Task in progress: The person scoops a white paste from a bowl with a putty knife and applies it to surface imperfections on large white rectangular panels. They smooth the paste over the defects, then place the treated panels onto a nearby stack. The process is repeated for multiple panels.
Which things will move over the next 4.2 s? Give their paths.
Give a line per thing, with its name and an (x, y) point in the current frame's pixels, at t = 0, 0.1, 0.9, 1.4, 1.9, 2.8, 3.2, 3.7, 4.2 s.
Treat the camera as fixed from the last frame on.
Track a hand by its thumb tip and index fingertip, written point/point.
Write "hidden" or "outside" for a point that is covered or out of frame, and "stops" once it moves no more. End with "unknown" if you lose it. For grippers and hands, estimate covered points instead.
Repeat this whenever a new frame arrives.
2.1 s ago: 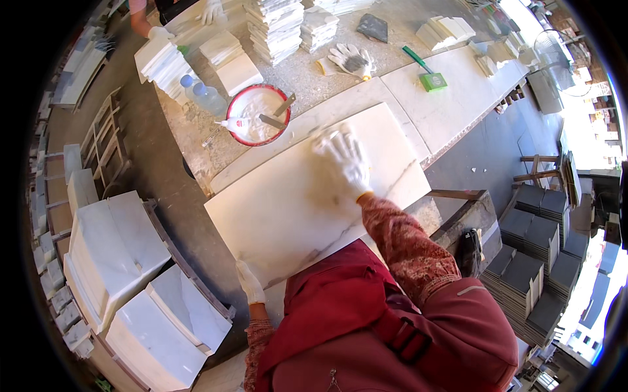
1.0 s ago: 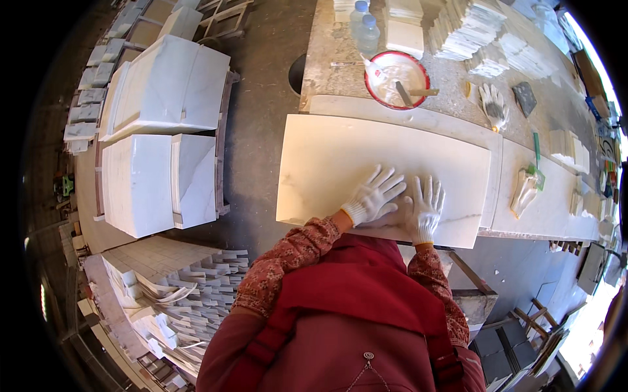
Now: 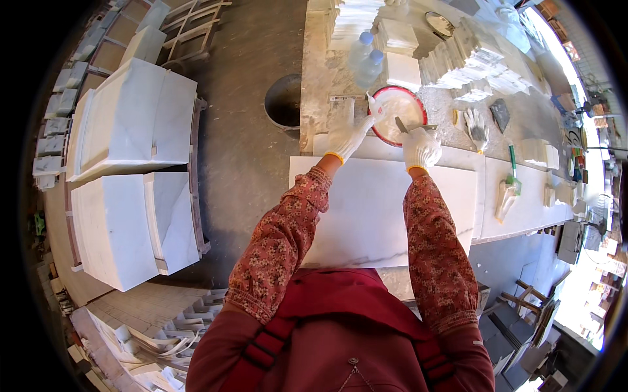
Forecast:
flat metal putty blade: (402, 126) (402, 127) (406, 137) (405, 135) (405, 188) (398, 236) (396, 224) (416, 259) (408, 261)
small white glue bottle: (375, 108) (374, 108) (345, 114) (284, 174) (303, 188) (347, 214) (372, 225) (378, 225) (382, 225)
left hand: (371, 120)/(351, 100) (384, 116)/(365, 101) (356, 117)/(351, 111) (291, 176)/(285, 165) (309, 190)/(308, 178) (349, 218)/(347, 201) (370, 230)/(380, 220) (375, 228)/(384, 222) (379, 227)/(387, 224)
right hand: (409, 136)/(415, 133) (408, 138)/(414, 136) (416, 142)/(417, 143) (414, 141)/(414, 142) (416, 197)/(412, 196) (404, 246)/(406, 244) (403, 231)/(407, 232) (420, 269)/(416, 270) (414, 272)/(409, 272)

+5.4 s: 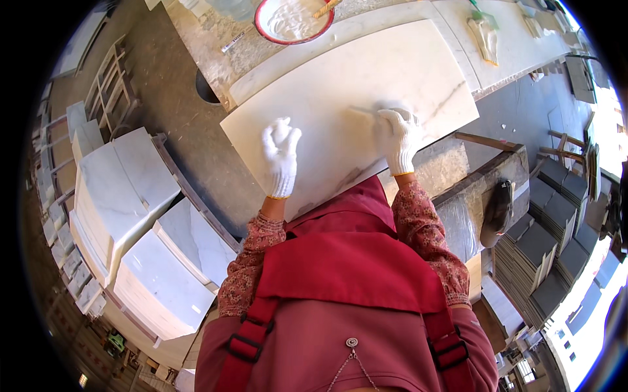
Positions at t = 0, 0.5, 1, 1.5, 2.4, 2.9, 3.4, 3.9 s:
flat metal putty blade: (367, 112) (366, 112) (370, 111) (370, 117) (424, 106) (250, 188) (410, 68) (257, 177)
small white glue bottle: (282, 132) (232, 177) (246, 176) (248, 177) (224, 185) (164, 194) (184, 188) (187, 175)
left hand: (297, 132)/(281, 122) (243, 169)/(234, 169) (255, 166)/(248, 167) (257, 166)/(250, 168) (229, 172)/(227, 174) (166, 185)/(166, 184) (187, 177)/(189, 177) (191, 164)/(188, 162)
right hand: (385, 121)/(383, 115) (381, 123)/(379, 113) (377, 130)/(376, 110) (381, 136)/(376, 116) (423, 119)/(422, 119) (268, 189)/(266, 184) (404, 84)/(405, 83) (275, 178)/(272, 176)

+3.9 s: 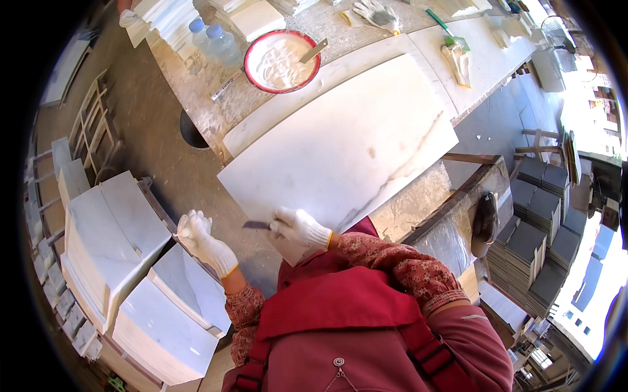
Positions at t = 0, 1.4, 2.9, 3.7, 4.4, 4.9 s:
flat metal putty blade: (258, 225) (348, 118) (393, 94) (367, 74) (379, 94) (390, 91)
small white glue bottle: (188, 228) (289, 165) (359, 125) (358, 125) (351, 119) (348, 110)
left hand: (192, 217)/(187, 214) (302, 163)/(292, 153) (368, 128)/(360, 112) (371, 124)/(358, 111) (360, 121)/(349, 110) (357, 113)/(344, 101)
right hand: (276, 226)/(272, 224) (362, 120)/(360, 119) (406, 99)/(405, 97) (380, 80)/(377, 76) (390, 94)/(394, 95) (402, 94)/(402, 97)

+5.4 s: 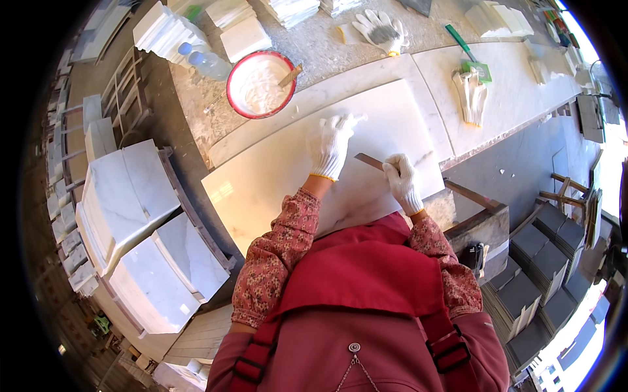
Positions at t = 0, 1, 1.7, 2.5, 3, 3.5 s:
flat metal putty blade: (371, 162) (372, 161) (290, 97) (367, 130) (382, 122) (374, 119)
small white glue bottle: (347, 123) (349, 123) (305, 137) (297, 129) (330, 118) (342, 123)
left hand: (347, 131)/(352, 117) (352, 130)/(355, 115) (315, 137)/(306, 130) (309, 129)/(305, 123) (339, 126)/(327, 112) (346, 130)/(345, 113)
right hand: (385, 165)/(388, 164) (388, 165)/(388, 163) (301, 91)/(304, 90) (381, 131)/(379, 131) (398, 126)/(398, 123) (385, 123)/(390, 123)

